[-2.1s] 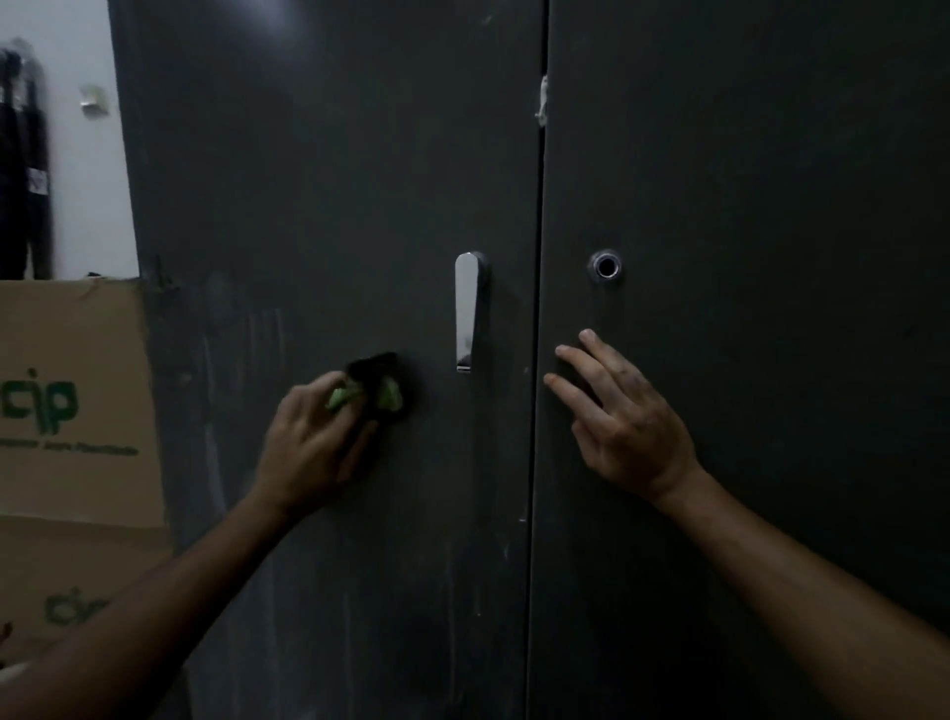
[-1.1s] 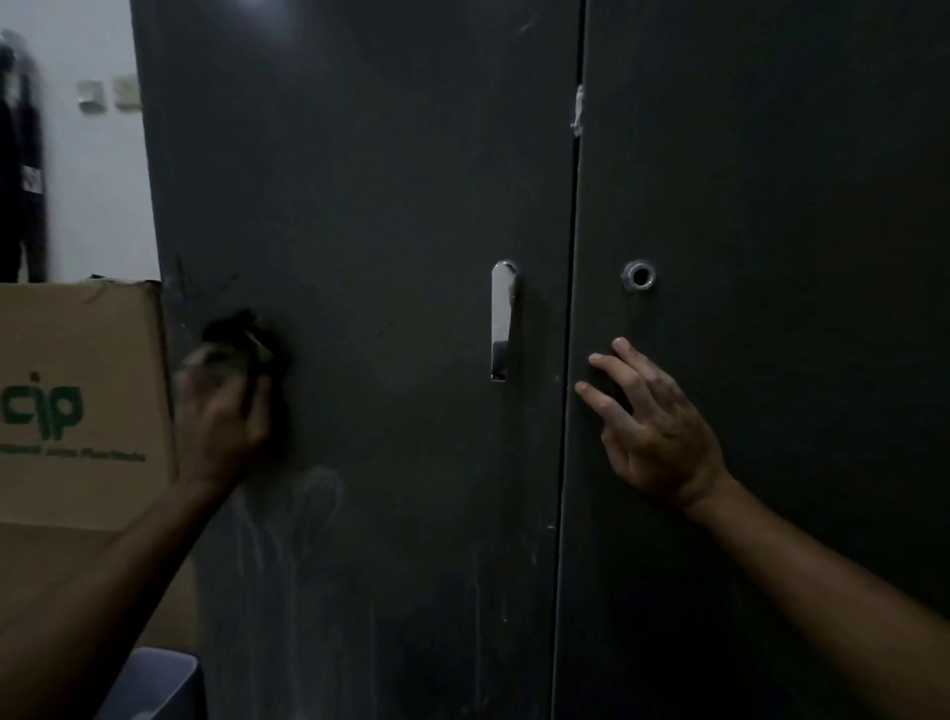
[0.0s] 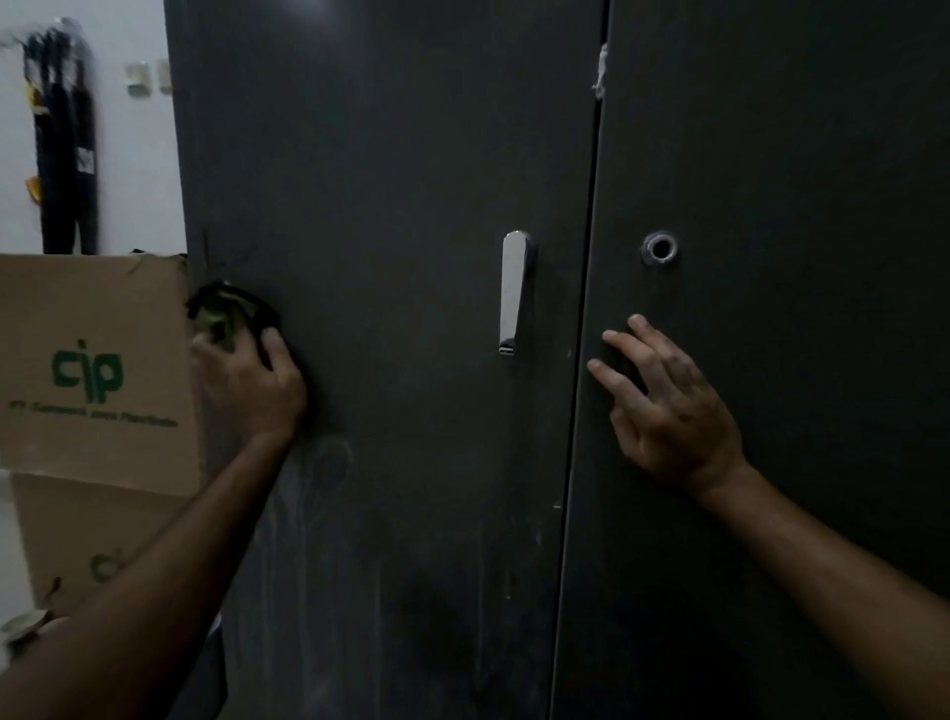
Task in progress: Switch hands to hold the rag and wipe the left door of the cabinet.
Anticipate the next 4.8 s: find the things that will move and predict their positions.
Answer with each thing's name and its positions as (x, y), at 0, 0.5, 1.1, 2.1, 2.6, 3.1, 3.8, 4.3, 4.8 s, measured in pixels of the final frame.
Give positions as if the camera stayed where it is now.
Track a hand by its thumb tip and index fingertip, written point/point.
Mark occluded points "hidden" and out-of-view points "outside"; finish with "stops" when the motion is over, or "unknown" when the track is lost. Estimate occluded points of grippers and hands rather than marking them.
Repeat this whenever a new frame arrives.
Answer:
green cleaning rag with black trim: (229, 316) (260, 385) (384, 496) (525, 382) (554, 377) (550, 442) (496, 538) (470, 522) (354, 511)
left hand: (271, 334)/(251, 334) (298, 402)/(277, 403) (390, 518)/(374, 498) (547, 433)/(536, 404) (575, 427)/(565, 378) (564, 482)/(555, 443) (512, 569)/(502, 537) (496, 552)/(478, 523) (396, 533)/(376, 526)
right hand: (619, 397)/(599, 357) (620, 397)/(600, 356) (620, 394)/(600, 356) (622, 393)/(601, 356) (632, 380)/(609, 347) (637, 377)/(611, 348) (635, 384)/(610, 352) (580, 492)/(556, 448) (571, 530)/(555, 492)

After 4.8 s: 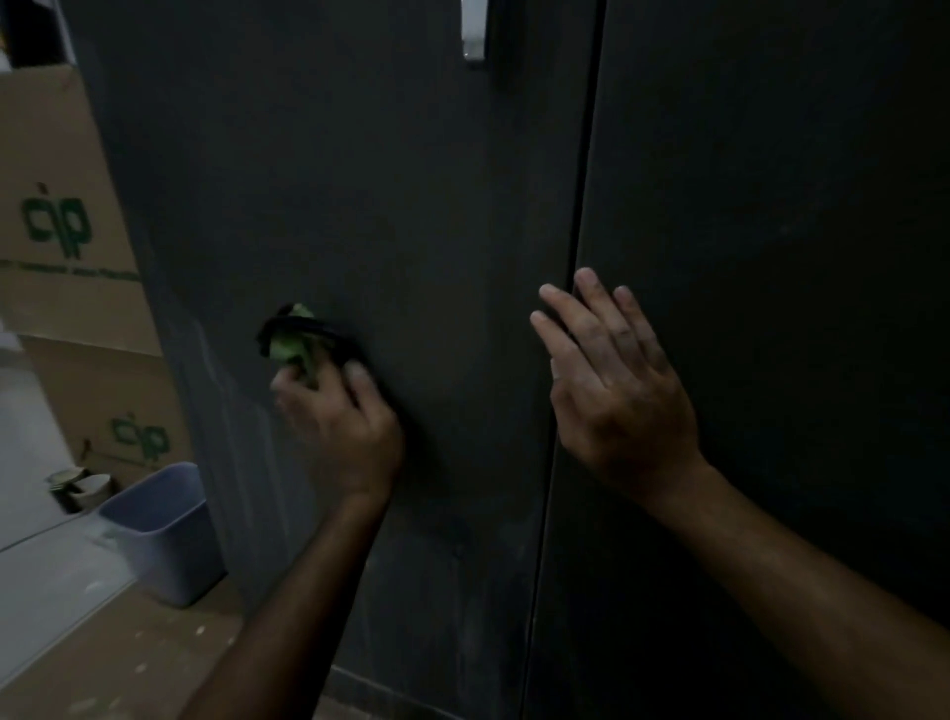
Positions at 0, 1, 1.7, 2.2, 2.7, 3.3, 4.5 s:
green cleaning rag with black trim: (303, 338) (201, 273) (150, 297) (174, 413) (218, 514) (232, 478) (231, 575)
left hand: (355, 365)/(336, 362) (248, 305)/(231, 295) (184, 309)/(182, 312) (195, 405)/(202, 423) (203, 498)/(218, 514) (249, 466)/(246, 480) (211, 559)/(216, 572)
right hand: (571, 357)/(551, 304) (540, 360)/(531, 319) (536, 362)/(527, 318) (535, 364)/(527, 320) (533, 368)/(525, 323) (532, 371)/(524, 329) (522, 417)/(512, 374)

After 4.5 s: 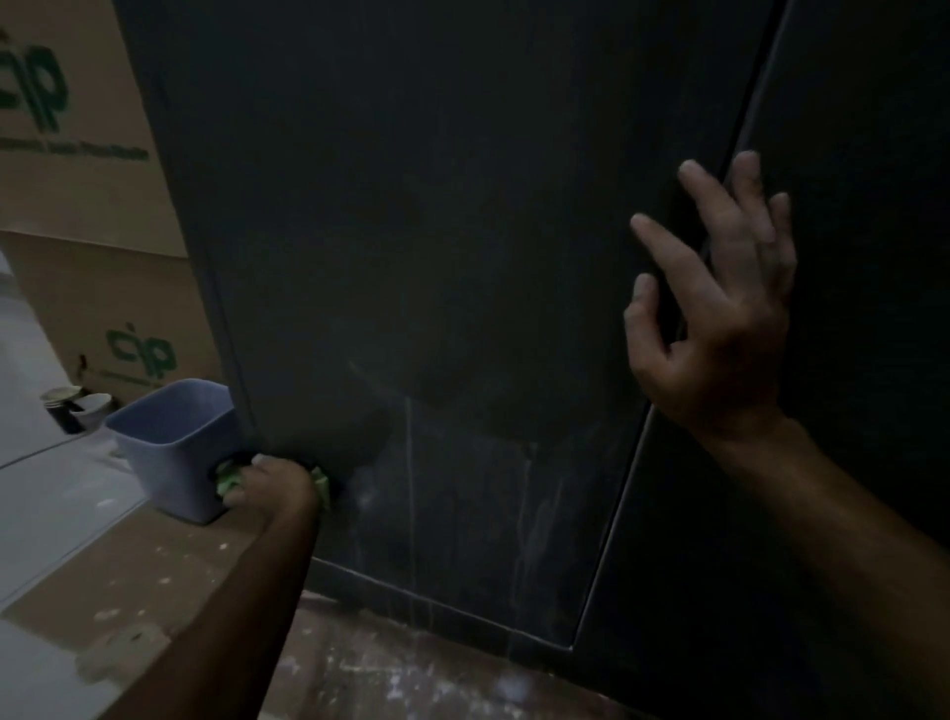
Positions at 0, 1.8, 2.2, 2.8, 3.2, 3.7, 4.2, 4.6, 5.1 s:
green cleaning rag with black trim: (264, 481) hidden (342, 594) (533, 671) (398, 588) (396, 584) (407, 570) (394, 564) (485, 627)
right hand: (650, 275)/(647, 215) (590, 460)/(575, 427) (594, 459)/(577, 433) (596, 464)/(577, 440) (597, 466)/(578, 440) (598, 470)/(577, 442) stops

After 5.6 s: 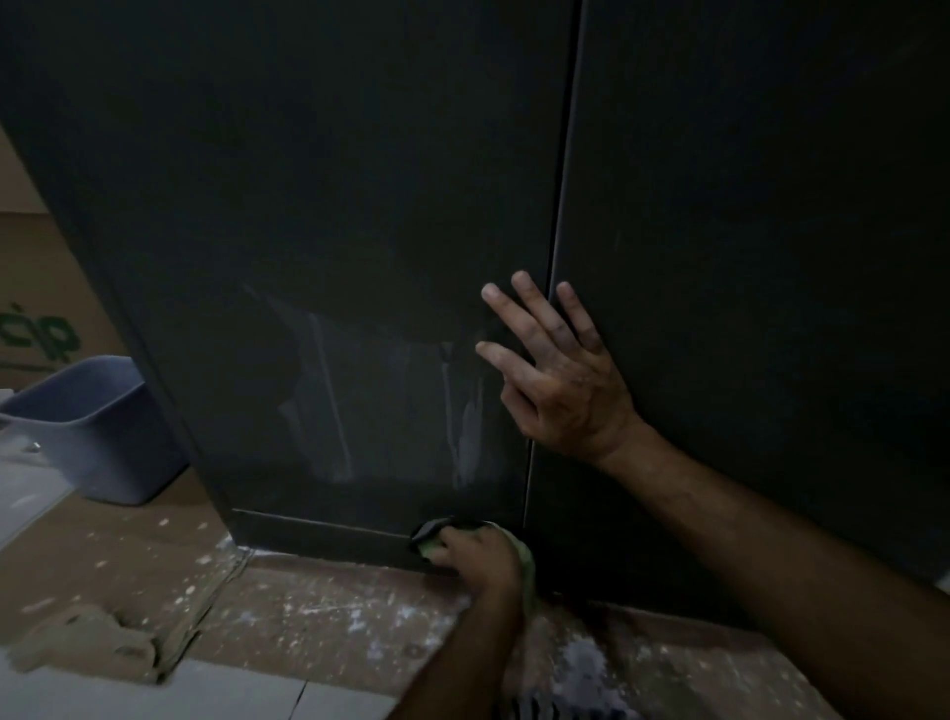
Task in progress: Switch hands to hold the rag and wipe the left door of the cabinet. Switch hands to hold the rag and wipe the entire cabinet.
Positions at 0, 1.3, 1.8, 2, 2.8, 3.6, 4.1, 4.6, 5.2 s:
green cleaning rag with black trim: (471, 546) (487, 433) (485, 450) (358, 378) (391, 440) (303, 460) (340, 499) (487, 390) (575, 266)
left hand: (469, 530)/(457, 539) (506, 446)/(511, 396) (486, 456)/(495, 416) (362, 348)/(338, 296) (386, 404)/(368, 390) (281, 440)/(264, 439) (328, 493)/(319, 480) (492, 352)/(456, 312) (624, 214)/(597, 152)
right hand: (513, 366)/(488, 339) (592, 353)/(570, 297) (579, 356)/(572, 294) (556, 359)/(557, 297) (550, 359)/(544, 300) (550, 362)/(541, 303) (551, 362)/(541, 303) (568, 358)/(560, 298) (645, 284)/(651, 216)

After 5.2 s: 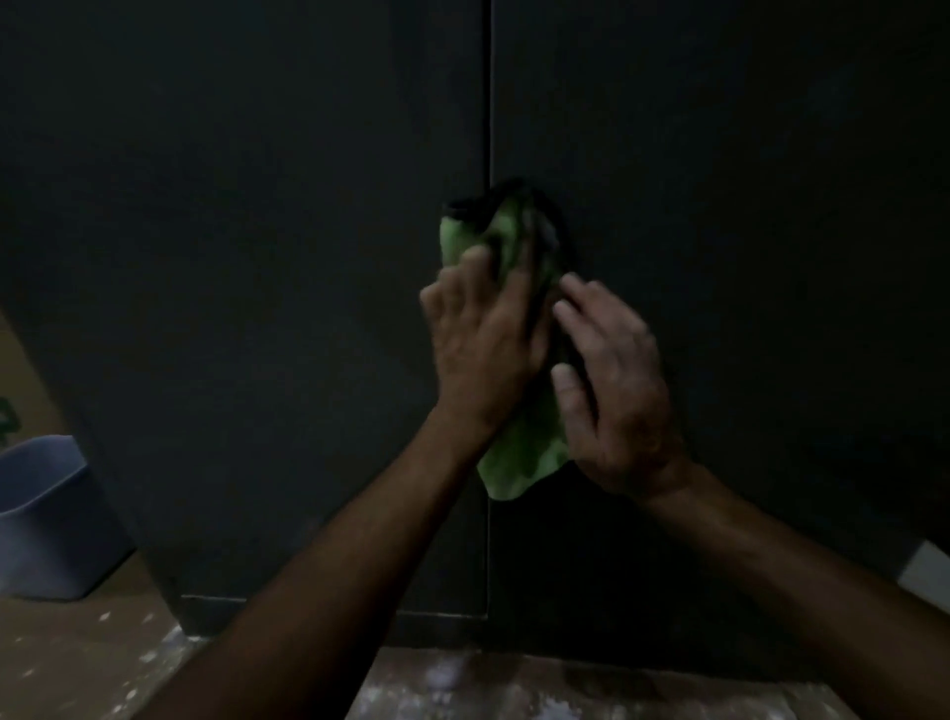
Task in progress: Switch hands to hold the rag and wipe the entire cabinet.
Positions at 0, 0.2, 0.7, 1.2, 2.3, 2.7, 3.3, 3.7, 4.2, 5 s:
green cleaning rag with black trim: (508, 338) (538, 332) (526, 224) (539, 173) outside outside outside hidden hidden hidden
left hand: (545, 293)/(518, 242) (584, 325)/(575, 245) (376, 228)/(383, 192) outside outside outside outside unknown
right hand: (563, 356)/(564, 297) (570, 324)/(590, 249) (511, 177)/(511, 85) (490, 142)/(494, 67) outside outside unknown

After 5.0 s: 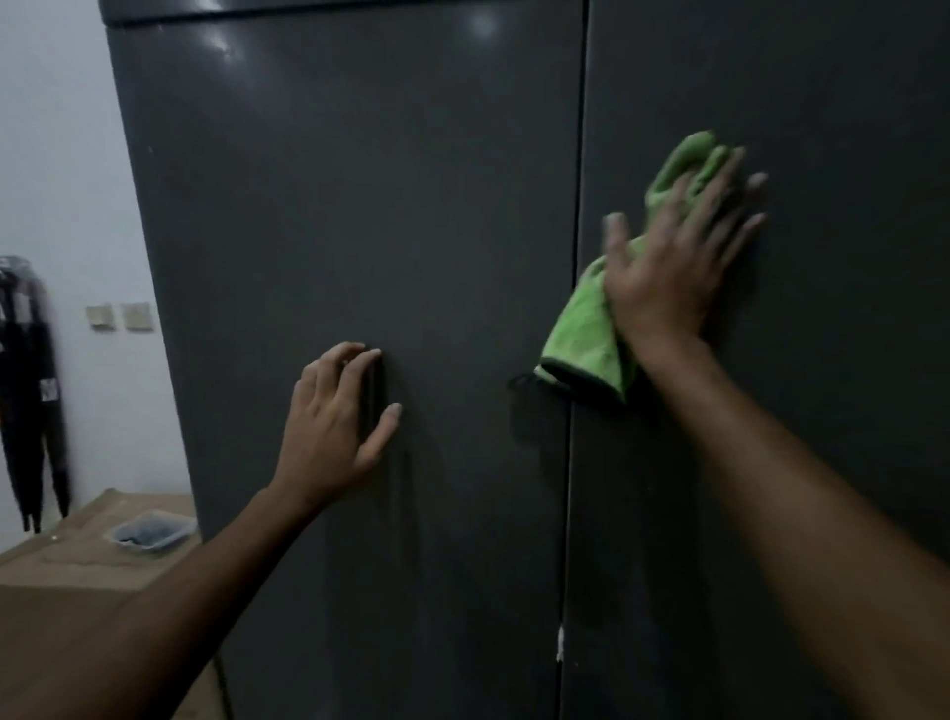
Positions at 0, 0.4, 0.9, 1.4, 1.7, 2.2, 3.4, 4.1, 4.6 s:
green cleaning rag with black trim: (631, 275) (576, 284) (577, 130) (473, 143) (236, 216) (214, 295) (581, 306) (737, 252) (883, 189)
left hand: (392, 406)/(371, 356) (388, 369)/(368, 318) (387, 360)/(369, 315) (290, 366)/(289, 318) (266, 397)/(260, 342) (256, 441)/(268, 368) (291, 411)/(211, 330) (333, 360)/(221, 330) (580, 323)/(540, 255)
right hand: (623, 216)/(699, 172) (568, 236)/(581, 170) (562, 42)/(654, 11) (468, 72)/(513, 4) (181, 153)/(171, 85) (133, 244)/(134, 219) (568, 254)/(577, 192) (753, 194)/(818, 156) (926, 115)/outside

